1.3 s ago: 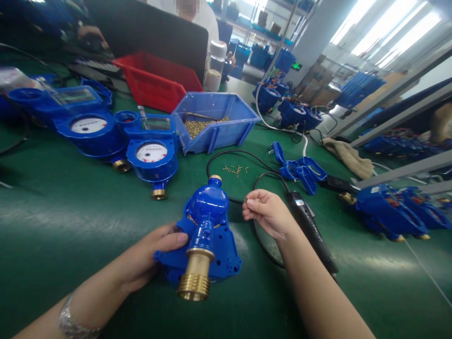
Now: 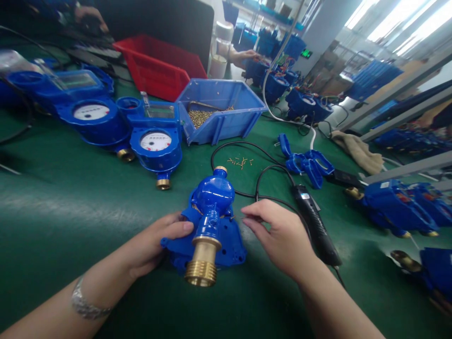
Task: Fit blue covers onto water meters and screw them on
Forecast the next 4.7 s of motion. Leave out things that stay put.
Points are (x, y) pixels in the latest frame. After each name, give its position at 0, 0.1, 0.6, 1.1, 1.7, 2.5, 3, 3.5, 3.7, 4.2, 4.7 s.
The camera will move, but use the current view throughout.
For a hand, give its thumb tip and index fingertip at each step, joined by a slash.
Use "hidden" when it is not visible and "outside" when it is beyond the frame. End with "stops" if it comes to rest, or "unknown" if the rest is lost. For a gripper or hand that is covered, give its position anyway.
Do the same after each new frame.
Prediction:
blue water meter with brass fittings: (208, 226) (209, 227) (208, 226) (208, 227) (209, 226) (208, 228) (217, 235) (235, 247) stops
black electric screwdriver: (316, 226) (316, 226) (316, 226) (316, 226) (316, 226) (316, 226) (319, 221) outside (435, 232) (365, 196) (348, 199)
left hand: (199, 226)/(208, 226) (200, 225)/(209, 225) (201, 226)/(211, 225) (200, 225)/(207, 227) (200, 225)/(210, 226) (199, 226)/(207, 225) (212, 232)/(220, 228) (229, 248)/(228, 235) (230, 248)/(229, 234) (233, 250)/(231, 232) (234, 248)/(225, 232)
right hand: (244, 218)/(238, 218) (248, 222)/(244, 226) (234, 216)/(236, 224) (235, 201)/(235, 198) (252, 221)/(251, 220) (252, 257)/(241, 253) (311, 219)/(320, 202) outside (397, 221)/(438, 187) (299, 207)/(314, 186) (299, 209)/(314, 191)

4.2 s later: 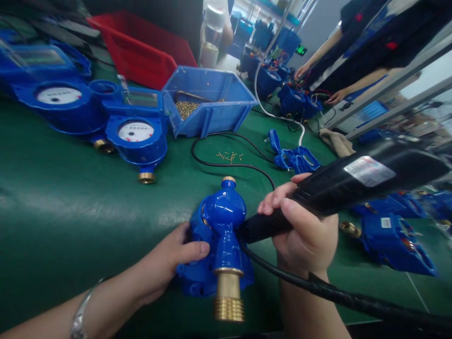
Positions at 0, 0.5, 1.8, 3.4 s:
black electric screwdriver: (339, 188) (321, 191) (435, 328) hidden
right hand: (279, 200)/(294, 179) (278, 203)/(294, 185) (437, 298)/outside unknown

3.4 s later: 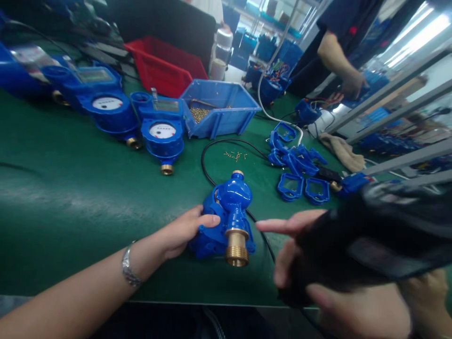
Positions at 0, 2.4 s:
black electric screwdriver: (367, 240) (311, 172)
left hand: (226, 218)/(224, 212) (217, 211)/(218, 200)
right hand: (295, 295)/(284, 239) (335, 157)/(364, 133)

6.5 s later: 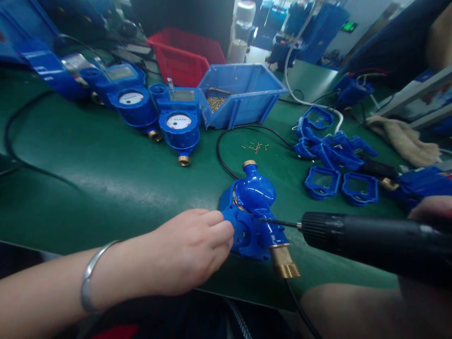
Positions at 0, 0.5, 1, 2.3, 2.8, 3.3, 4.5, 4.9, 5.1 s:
blue water meter with brass fittings: (249, 215) (243, 216) (237, 214) (238, 210) (241, 203) (241, 199) (223, 226) (218, 218) (219, 215)
black electric screwdriver: hidden hidden hidden hidden (327, 200) (336, 222) stops
left hand: (231, 245)/(224, 253) (211, 254)/(227, 240) (238, 214)/(236, 208) (230, 205)/(225, 200) (226, 182)/(223, 162) (289, 240)/(285, 210) (233, 172)/(230, 183) (186, 200)/(198, 203) (196, 200)/(208, 197)

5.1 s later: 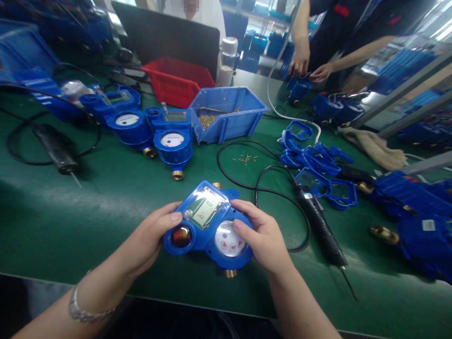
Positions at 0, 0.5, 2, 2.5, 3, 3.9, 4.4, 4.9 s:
blue water meter with brass fittings: (210, 226) (230, 215) (223, 220) (224, 220) (221, 221) (239, 218) (247, 227) (245, 231)
left hand: (188, 213)/(199, 209) (192, 203)/(190, 194) (218, 263)/(227, 224) (229, 255)/(223, 224) (220, 259)/(216, 229) (221, 212)/(214, 200) (240, 204)/(231, 200) (242, 210)/(232, 204)
right hand: (231, 218)/(228, 202) (238, 217)/(252, 180) (207, 254)/(232, 215) unknown

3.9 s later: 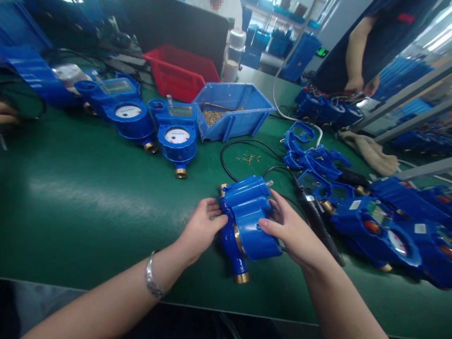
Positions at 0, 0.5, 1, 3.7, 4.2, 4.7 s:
blue water meter with brass fittings: (247, 221) (260, 231) (259, 236) hidden hidden hidden
blue water meter with brass fittings: (371, 231) (371, 231) (371, 231) (371, 231) (370, 243) (307, 255)
left hand: (228, 213)/(220, 201) (248, 207)/(238, 202) (251, 214)/(241, 206) unknown
right hand: (257, 217)/(267, 187) (283, 235)/(271, 209) (273, 240)/(259, 214) (421, 226)/(420, 224) (386, 231)/(374, 232) (330, 251)/(316, 224)

